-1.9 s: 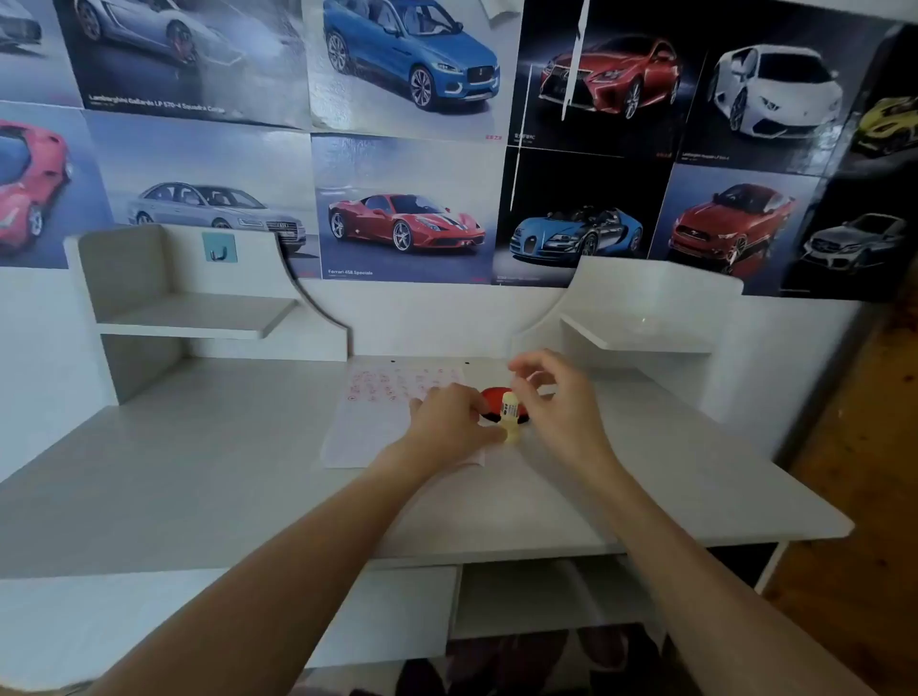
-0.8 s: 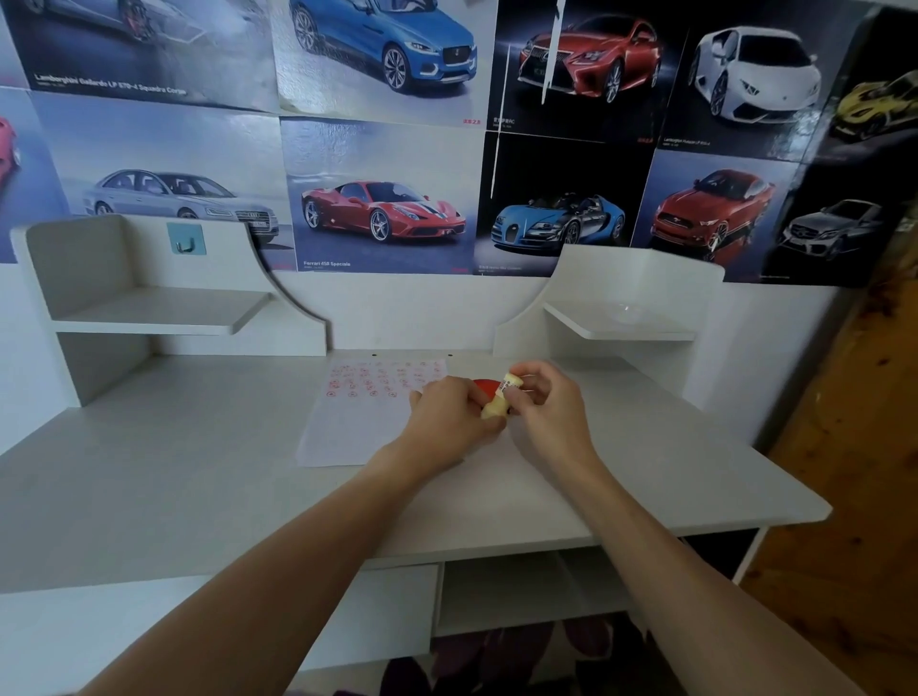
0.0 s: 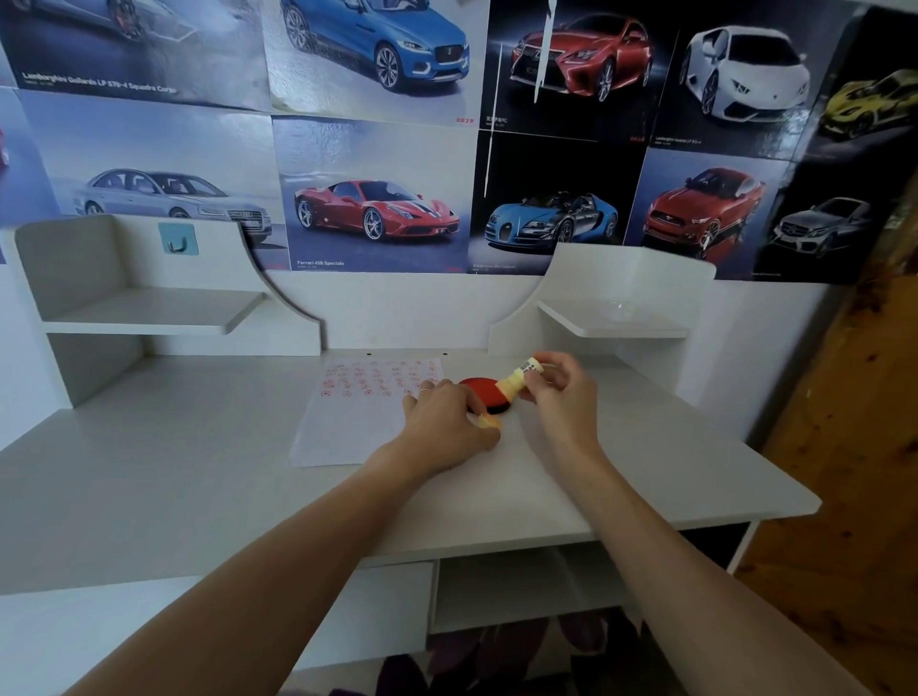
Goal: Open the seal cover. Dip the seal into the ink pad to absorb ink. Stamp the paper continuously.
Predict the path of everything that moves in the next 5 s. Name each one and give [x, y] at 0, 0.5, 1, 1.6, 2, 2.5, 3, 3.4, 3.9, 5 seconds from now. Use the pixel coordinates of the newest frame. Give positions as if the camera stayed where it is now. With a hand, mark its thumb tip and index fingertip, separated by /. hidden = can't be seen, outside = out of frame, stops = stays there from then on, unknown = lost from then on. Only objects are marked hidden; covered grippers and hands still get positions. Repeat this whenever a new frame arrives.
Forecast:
yellow seal stamp: [519, 379] [524, 374] [500, 361] [487, 375] [486, 378] [485, 377] [484, 363] [444, 368] [398, 403] [391, 427]
left hand: [494, 423]/[487, 417] [489, 420]/[476, 416] [380, 381]/[366, 394] [336, 409]/[330, 405] [337, 407]/[333, 406] [347, 410]/[352, 402] [363, 423]/[370, 414] [372, 429]/[368, 413] [362, 424]/[369, 412] [358, 423]/[368, 413]
right hand: [530, 372]/[534, 356] [534, 366]/[535, 359] [507, 350]/[514, 343] [483, 365]/[486, 356] [481, 373]/[483, 366] [479, 371]/[486, 366] [486, 352]/[491, 343] [446, 355]/[456, 351] [398, 390]/[404, 381] [388, 423]/[386, 408]

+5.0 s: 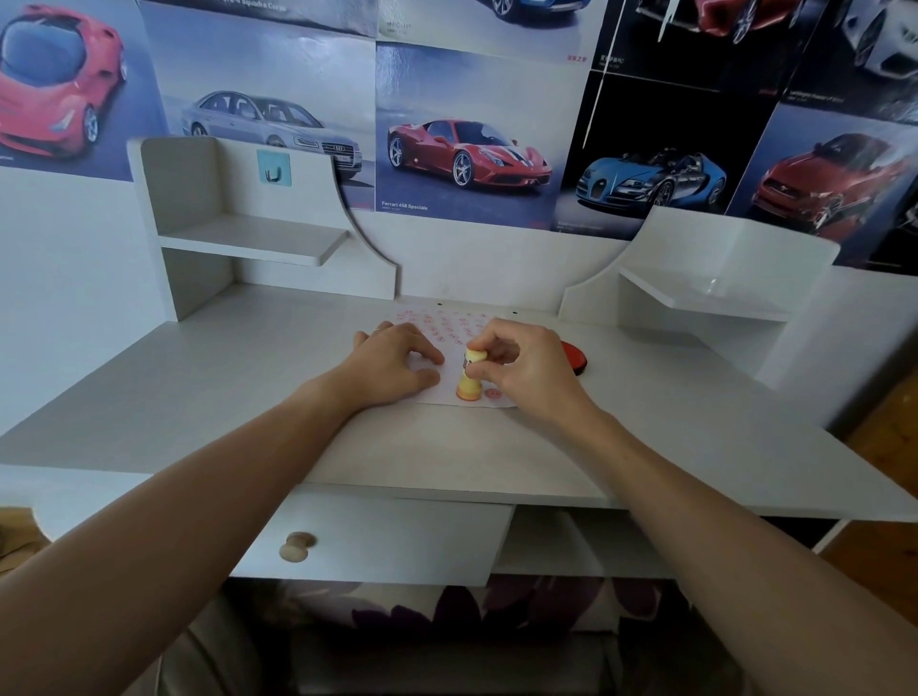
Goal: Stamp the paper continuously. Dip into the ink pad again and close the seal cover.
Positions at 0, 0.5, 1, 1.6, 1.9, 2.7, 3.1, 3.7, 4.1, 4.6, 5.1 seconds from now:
yellow seal stamp: [472, 375] [469, 378] [468, 379] [470, 377] [470, 376] [480, 358] [491, 350] [563, 337] [591, 343] [594, 342] [566, 342]
yellow seal cap: [570, 389] [570, 389] [570, 389] [570, 389] [570, 389] [570, 389] [570, 389] [570, 389] [570, 389] [563, 368] [547, 351]
left hand: [436, 367]/[445, 360] [437, 367]/[446, 358] [437, 368]/[446, 359] [439, 368]/[446, 361] [439, 368]/[446, 360] [440, 369]/[445, 360] [439, 369]/[446, 365] [491, 369]/[482, 357] [576, 393]/[546, 371] [559, 369]/[543, 367] [547, 364]/[537, 346]
right hand: [470, 370]/[471, 355] [468, 377]/[468, 363] [469, 377]/[467, 367] [470, 376]/[469, 366] [469, 369]/[471, 359] [485, 346]/[488, 333] [498, 337]/[502, 328] [576, 329]/[582, 324] [604, 338]/[610, 334] [610, 340]/[615, 335] [583, 336]/[591, 332]

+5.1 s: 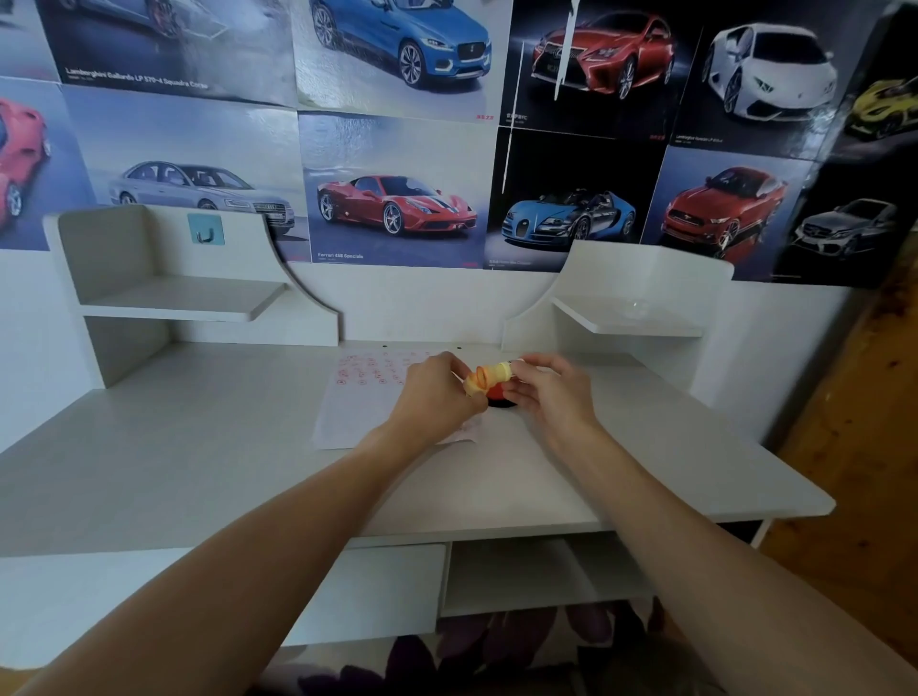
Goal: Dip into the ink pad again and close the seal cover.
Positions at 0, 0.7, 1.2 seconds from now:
right hand: [511, 368]/[518, 363] [485, 363]/[494, 355] [484, 362]/[493, 353]

